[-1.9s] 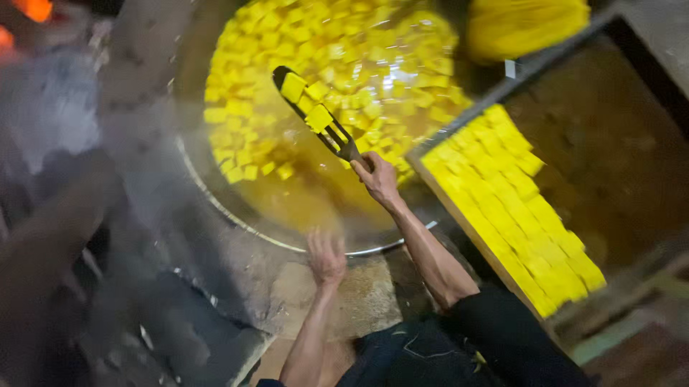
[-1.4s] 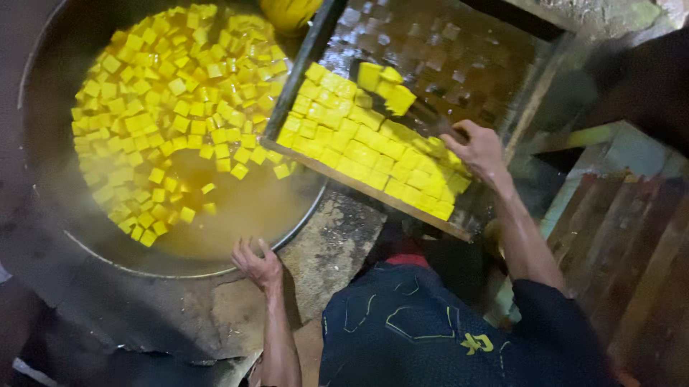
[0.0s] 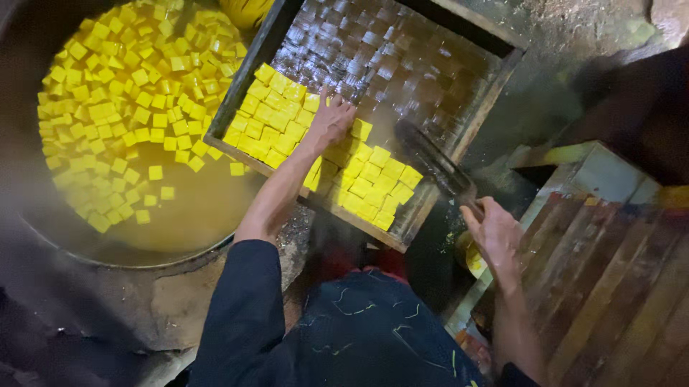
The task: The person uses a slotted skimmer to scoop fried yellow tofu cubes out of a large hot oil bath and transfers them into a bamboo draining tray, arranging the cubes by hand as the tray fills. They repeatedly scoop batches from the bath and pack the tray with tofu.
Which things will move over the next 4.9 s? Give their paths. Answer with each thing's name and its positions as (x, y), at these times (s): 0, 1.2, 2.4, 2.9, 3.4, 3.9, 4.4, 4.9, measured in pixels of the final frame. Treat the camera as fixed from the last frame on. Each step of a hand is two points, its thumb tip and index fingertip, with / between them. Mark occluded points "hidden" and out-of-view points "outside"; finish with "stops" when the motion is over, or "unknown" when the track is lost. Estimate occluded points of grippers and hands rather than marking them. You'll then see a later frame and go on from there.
slotted metal skimmer: (439, 167) (446, 232) (342, 137) (240, 172) (176, 133) (399, 147) (413, 156) (311, 132)
batch of yellow tofu cubes: hidden hidden hidden hidden (160, 114) (372, 120) (378, 140) hidden
left hand: (350, 114)/(354, 108) (331, 164)/(321, 163) (228, 193)/(228, 194) (223, 225)/(205, 217) (216, 228)/(205, 222) (211, 223)/(201, 218) (299, 167)/(293, 157) (226, 215)/(215, 211)
right hand: (461, 207)/(476, 204) (438, 282)/(449, 283) (358, 191)/(362, 184) (246, 183)/(266, 176) (192, 156)/(203, 157) (423, 177)/(434, 173) (441, 184)/(454, 181) (345, 177)/(350, 175)

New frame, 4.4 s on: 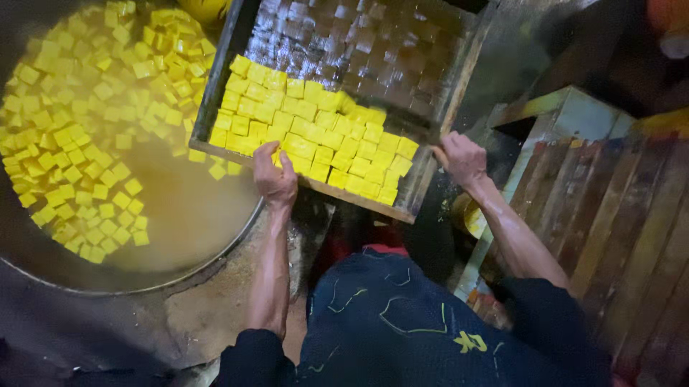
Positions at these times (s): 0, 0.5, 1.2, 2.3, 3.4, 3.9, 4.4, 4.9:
slotted metal skimmer: (398, 124) (289, 114) (148, 155) (457, 152) (410, 97) (466, 133) (211, 189) (157, 192)
left hand: (282, 154)/(274, 144) (214, 219)/(201, 218) (226, 234)/(214, 232) (303, 152)/(292, 138) (340, 127)/(343, 105) (214, 253)/(203, 247) (225, 235)/(209, 233) (223, 236)/(211, 235)
right hand: (431, 148)/(444, 143) (333, 156)/(338, 153) (158, 158)/(174, 148) (471, 192)/(484, 191) (434, 130)/(448, 127) (497, 170)/(513, 166) (246, 195)/(261, 188) (151, 197)/(173, 195)

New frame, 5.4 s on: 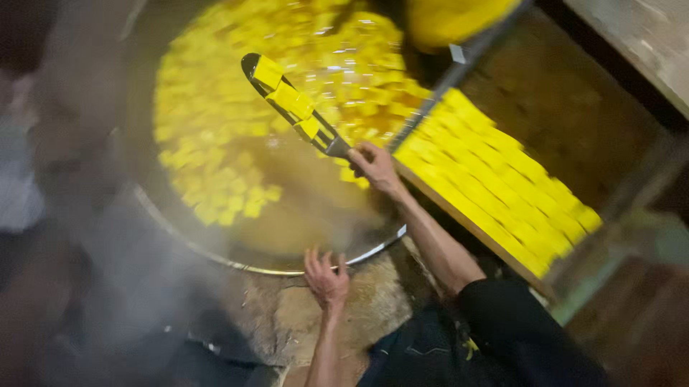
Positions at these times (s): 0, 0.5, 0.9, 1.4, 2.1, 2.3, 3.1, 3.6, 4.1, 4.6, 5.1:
slotted metal skimmer: (301, 111) (525, 119) (517, 120) (533, 155) (335, 176) (338, 184) (338, 162) (311, 141) (331, 182) (281, 161) (521, 152)
batch of yellow tofu cubes: (287, 99) (505, 94) (478, 108) hidden hidden hidden hidden hidden hidden hidden hidden
batch of yellow tofu cubes: hidden hidden hidden hidden hidden hidden (323, 138) (297, 119) (316, 178) (262, 148) (510, 135)
left hand: (344, 255)/(330, 252) (360, 210)/(354, 202) (458, 137)/(452, 114) (454, 139)/(448, 121) (331, 240)/(309, 230) (333, 242)/(311, 233) (341, 251)/(324, 243) (340, 251)/(323, 244) (339, 252)/(324, 245) (327, 248)/(313, 243) (411, 225)/(405, 212)
right hand: (348, 152)/(348, 154) (542, 149)/(549, 147) (537, 150)/(552, 145) (566, 197)/(579, 191) (359, 195)/(367, 201) (362, 200)/(375, 204) (347, 181)/(359, 180) (326, 165)/(330, 166) (337, 187)/(354, 184) (326, 189)/(328, 194) (551, 193)/(554, 190)

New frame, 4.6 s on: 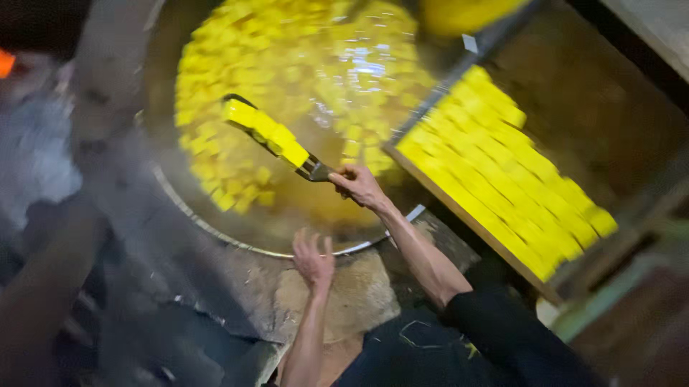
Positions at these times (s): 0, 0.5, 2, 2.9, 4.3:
slotted metal skimmer: (285, 145) (539, 144) (329, 192) (313, 174) (559, 180)
batch of yellow tofu cubes: (267, 131) (528, 125) hidden hidden hidden
batch of yellow tofu cubes: hidden hidden hidden (292, 160) (541, 157)
left hand: (329, 234)/(317, 229) (415, 215)/(409, 201) (340, 229)/(327, 222) (347, 242)/(338, 235) (329, 238)/(322, 233)
right hand: (329, 174)/(332, 180) (571, 189)/(576, 186) (352, 202)/(367, 196) (333, 190)/(346, 186) (598, 226)/(601, 226)

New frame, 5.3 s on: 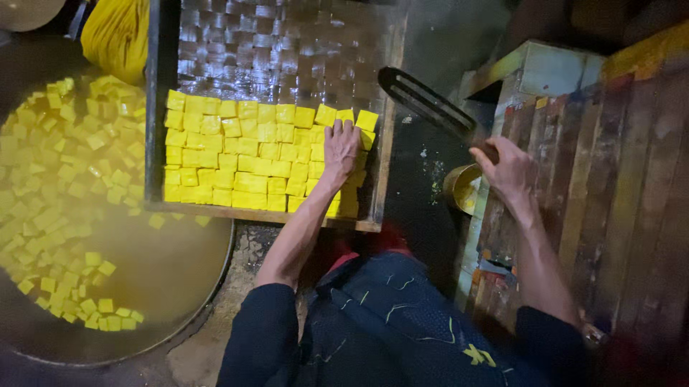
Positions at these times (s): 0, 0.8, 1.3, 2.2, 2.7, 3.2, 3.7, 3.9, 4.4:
slotted metal skimmer: (433, 105) (388, 102) (396, 104) (534, 167) (291, 92) (155, 243) (108, 241) (98, 265) (157, 207)
batch of yellow tofu cubes: hidden hidden hidden hidden hidden hidden (90, 265) (81, 278) (145, 206)
left hand: (355, 137)/(355, 132) (364, 136)/(341, 107) (308, 176)/(302, 170) (435, 216)/(442, 191) (198, 228)/(188, 222) (187, 263)/(174, 268) (201, 264)/(194, 266) (203, 266)/(196, 266) (215, 267)/(207, 268)
right hand: (471, 151)/(487, 143) (429, 132)/(442, 126) (433, 132)/(446, 120) (536, 228)/(549, 228) (335, 140)/(343, 137) (173, 237)/(199, 228) (119, 234)/(126, 220) (112, 258)/(123, 247) (170, 213)/(191, 205)

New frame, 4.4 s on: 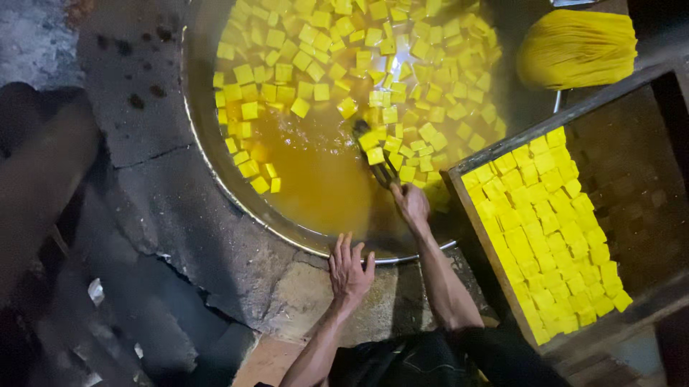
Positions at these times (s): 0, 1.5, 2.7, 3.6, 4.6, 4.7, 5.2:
slotted metal skimmer: (378, 159) (475, 141) (523, 145) (357, 117) (399, 186) (391, 172) (355, 147)
batch of yellow tofu cubes: (371, 147) (467, 124) hidden hidden hidden hidden hidden
batch of yellow tofu cubes: hidden hidden hidden hidden (394, 179) (385, 158) (341, 135)
left hand: (372, 255)/(360, 244) (417, 251)/(413, 233) (419, 217)/(406, 195) (367, 255)/(349, 235) (360, 259)/(345, 241) stops
right hand: (386, 179)/(397, 186) (500, 206)/(497, 201) (521, 201)/(513, 198) (369, 135)/(379, 152) (407, 204)/(414, 210) (398, 187)/(405, 192) (363, 158)/(371, 157)

